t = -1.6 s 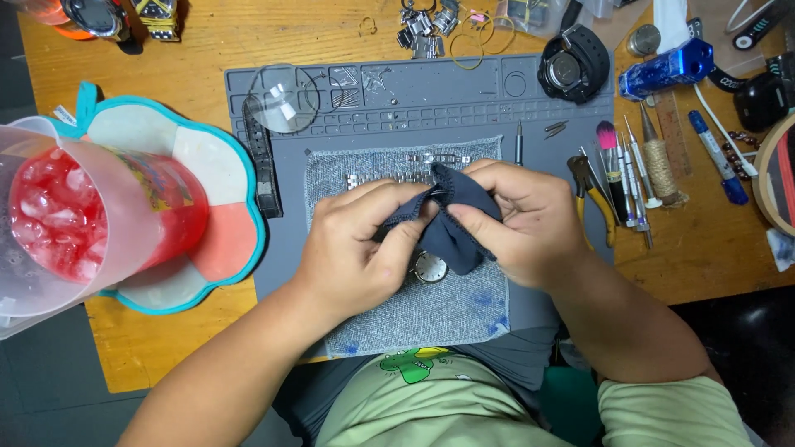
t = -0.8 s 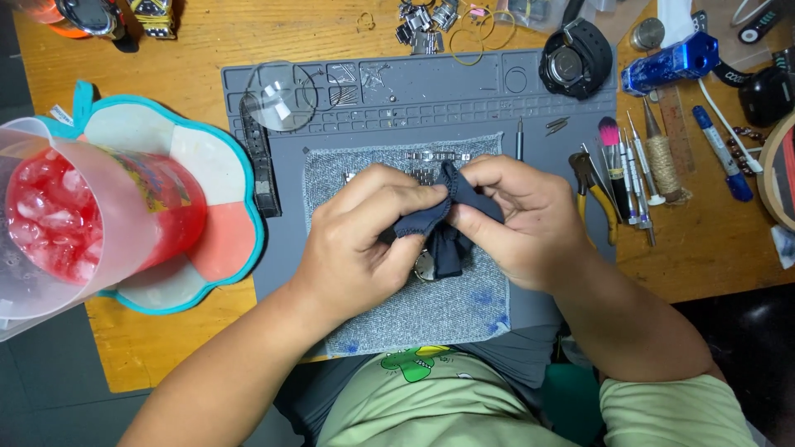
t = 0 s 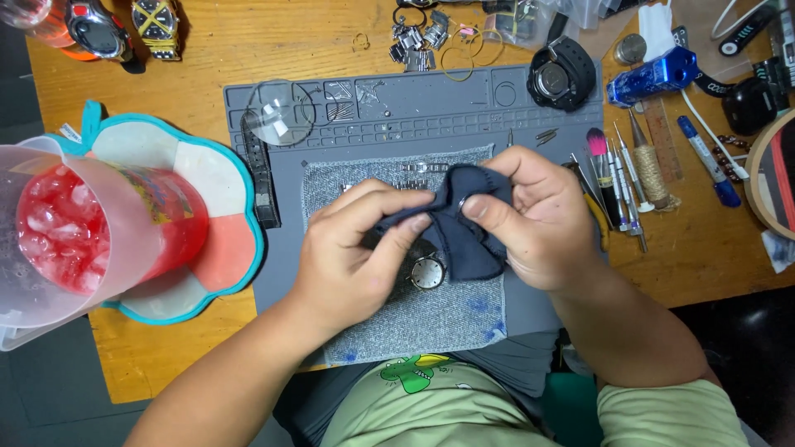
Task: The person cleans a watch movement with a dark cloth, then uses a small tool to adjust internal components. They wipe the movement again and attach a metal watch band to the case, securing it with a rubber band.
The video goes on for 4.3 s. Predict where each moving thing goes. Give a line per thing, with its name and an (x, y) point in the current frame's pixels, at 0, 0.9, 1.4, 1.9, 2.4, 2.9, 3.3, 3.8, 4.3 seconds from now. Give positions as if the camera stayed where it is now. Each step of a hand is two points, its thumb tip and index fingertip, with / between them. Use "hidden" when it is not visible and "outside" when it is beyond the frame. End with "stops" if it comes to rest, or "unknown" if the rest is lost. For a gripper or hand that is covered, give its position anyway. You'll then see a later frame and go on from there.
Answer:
dark cleaning cloth: (465, 223) (445, 230) (456, 240) (457, 254) (551, 206) (643, 159) stops
round metal watch case back: (467, 202) (472, 201) (458, 203) (448, 238) (433, 225) (444, 233) (442, 235) (442, 212) (444, 215)
left hand: (423, 217)/(431, 197) (445, 243)/(431, 197) (460, 259)/(437, 222) (465, 260)/(450, 209) (447, 261)/(427, 190) (449, 272)/(443, 204) (438, 258)/(448, 211) (422, 220)/(459, 213) (431, 222)/(461, 226)
right hand: (467, 200)/(474, 189) (488, 195)/(470, 227) (472, 201)/(456, 238) (467, 212)/(449, 250) unknown

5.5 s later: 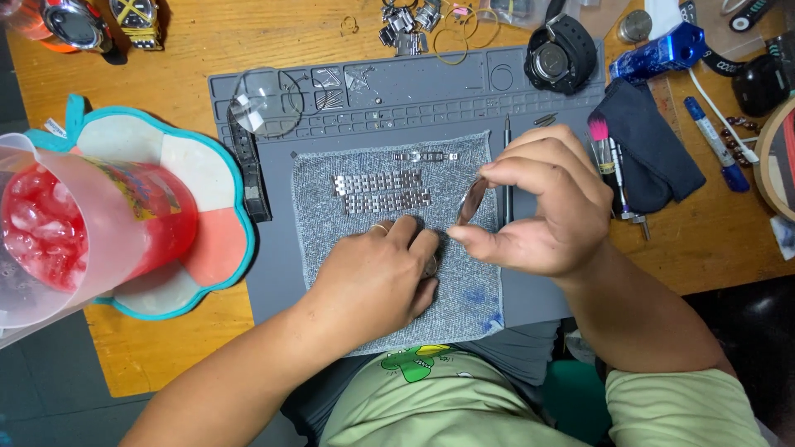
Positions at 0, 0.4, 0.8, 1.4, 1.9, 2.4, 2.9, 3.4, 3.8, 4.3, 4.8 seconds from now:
round metal watch case back: (471, 201) (476, 195) (481, 203) (455, 208) (452, 211) (451, 215) (447, 214) (444, 206) (430, 205) (437, 215) (437, 217)
silver watch case with movement: (429, 264) (428, 262) (427, 207) (441, 207) (442, 210) (442, 214) (440, 213) (437, 202) (426, 202) (435, 210) (436, 213)
left hand: (432, 281)/(422, 253) (438, 282)/(427, 243) (412, 211)/(445, 182) (430, 240)/(444, 164) (435, 246)/(447, 172) (435, 246)/(449, 177) (434, 243)/(449, 175) (429, 231)/(446, 170) (428, 223)/(438, 176) (425, 227)/(441, 187) (426, 231)/(435, 183)
right hand: (450, 232)/(485, 174) (458, 227)/(491, 166) (466, 235)/(496, 170) (444, 246)/(466, 180) (448, 254)/(462, 184) (443, 261)/(461, 186) (442, 254)/(461, 185) (426, 237)/(459, 190) (422, 233)/(451, 198) (448, 204)/(456, 183) (455, 216)/(449, 201)

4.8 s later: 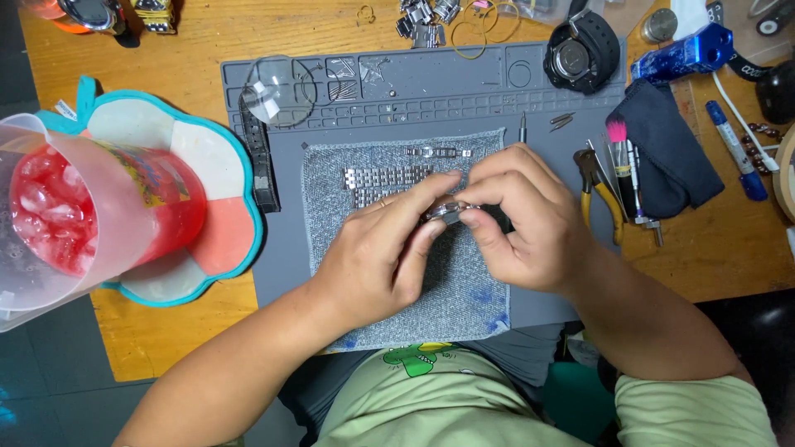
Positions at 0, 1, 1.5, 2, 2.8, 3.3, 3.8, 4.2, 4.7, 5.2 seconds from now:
round metal watch case back: (450, 214) (452, 218) (457, 226) (461, 235) (453, 224) (450, 234) (453, 219) (455, 223) (452, 229) (447, 208)
silver watch case with movement: (448, 210) (452, 216) (457, 223) (461, 233) (453, 222) (450, 232) (453, 217) (455, 221) (452, 226) (447, 208)
left hand: (437, 227)/(449, 179) (430, 224)/(446, 212) (434, 229)/(457, 220) (440, 234)/(461, 233) (438, 229)/(452, 209) (432, 237)/(446, 219) (443, 226)/(448, 215) (448, 233)/(458, 213) (438, 237)/(459, 215) (430, 204)/(453, 178)
right hand: (469, 213)/(462, 197) (456, 221)/(466, 213) (461, 233)/(483, 230) (464, 240)/(494, 242) (460, 219)/(447, 204) (457, 242)/(449, 221) (448, 230)/(452, 221) (449, 235)/(462, 242) (445, 235)/(467, 258) (446, 217)/(467, 255)

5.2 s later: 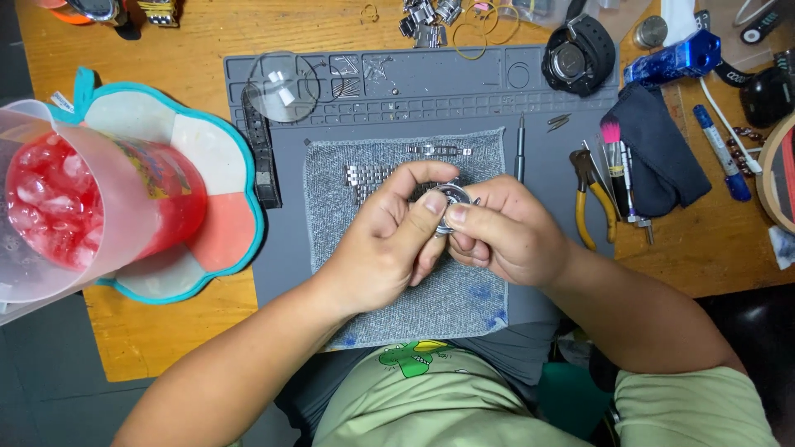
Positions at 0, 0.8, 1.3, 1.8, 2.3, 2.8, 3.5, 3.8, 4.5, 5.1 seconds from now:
round metal watch case back: (451, 205) (446, 206) (456, 214) (465, 232) (469, 222) (455, 223) (449, 226) (448, 211) (433, 185) (405, 167)
silver watch case with movement: (451, 205) (446, 205) (454, 211) (462, 230) (469, 219) (455, 221) (449, 223) (448, 208) (433, 181) (405, 165)
left hand: (434, 201)/(456, 176) (438, 220)/(461, 179) (439, 235)/(457, 198) (452, 254)/(455, 214) (451, 238)/(450, 216) (445, 225)/(453, 213) (447, 232)/(449, 212) (450, 218)/(452, 199) (440, 189)/(444, 178) (404, 172)/(414, 166)
right hand: (449, 214)/(470, 251) (450, 223)/(462, 250) (451, 230)/(462, 233) (457, 249)/(458, 246) (456, 233)/(450, 224) (444, 228)/(448, 213) (458, 227)/(459, 211) (460, 216)/(461, 206) (502, 183)/(499, 146) (489, 32)/(483, 41)

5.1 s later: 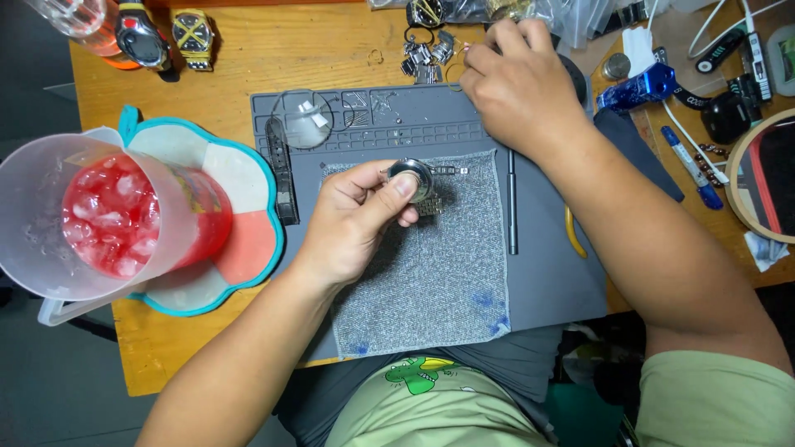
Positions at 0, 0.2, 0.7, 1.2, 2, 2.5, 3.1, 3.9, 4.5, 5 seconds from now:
round metal watch case back: (410, 181) (415, 191) (419, 196) (431, 208) (422, 199) (423, 202) (422, 200) (425, 209) (390, 212) (371, 233)
silver watch case with movement: (410, 180) (415, 189) (419, 193) (431, 205) (422, 195) (423, 200) (421, 198) (428, 209) (393, 211) (375, 233)
yellow rubber band: (461, 84) (460, 85) (475, 168) (455, 201) (448, 206) (448, 204) (437, 212) (434, 223) (447, 207) (443, 212)
left hand: (409, 185)/(418, 181) (417, 193)/(427, 189) (423, 197)/(431, 195) (439, 217)/(445, 204) (431, 209)/(432, 197) (431, 208)/(427, 192) (423, 203)/(421, 191) (422, 213)/(430, 200) (384, 210)/(400, 199) (365, 235)/(383, 224)
right hand: (477, 71)/(472, 78) (477, 84)/(478, 79) (494, 163)/(490, 165) (455, 261)/(455, 230) (455, 267)/(467, 244) (446, 274)/(453, 238) (436, 278)/(445, 246) (430, 292)/(448, 258) (592, 165)/(563, 215) (678, 174)/(508, 116)

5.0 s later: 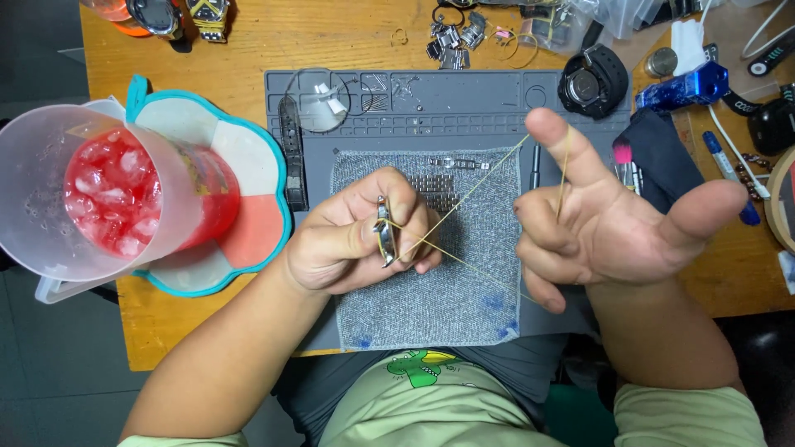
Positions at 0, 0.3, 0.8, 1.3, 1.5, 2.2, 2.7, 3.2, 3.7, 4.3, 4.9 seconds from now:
round metal watch case back: (383, 231) (378, 237) (373, 226) (389, 168) (400, 178) (425, 188) (426, 178) (408, 160) (404, 165) (424, 179) (449, 202)
silver watch case with movement: (386, 231) (382, 237) (376, 226) (393, 168) (404, 178) (426, 188) (428, 178) (409, 160) (405, 165) (425, 179) (449, 204)
yellow rubber band: (466, 217) (467, 223) (455, 242) (424, 198) (445, 192) (440, 208) (430, 198) (410, 185) (422, 196) (426, 203) (454, 214)
left hand: (375, 233)/(396, 221) (374, 239)/(393, 230) (370, 227)/(385, 215) (384, 170)/(394, 153) (399, 179)/(405, 168) (425, 187)/(423, 179) (420, 174)/(423, 168) (399, 158)/(409, 155) (397, 163)/(405, 159) (416, 179)/(418, 149) (449, 207)/(446, 175)
right hand: (742, 191)/(543, 109) (733, 198)/(534, 109) (722, 239)/(569, 256) (482, 260)/(482, 233) (502, 205)/(506, 211) (430, 280)/(440, 246) (420, 260)/(424, 231) (418, 261)/(420, 239) (457, 221)/(471, 230) (435, 242)/(435, 224) (470, 205)/(466, 180)

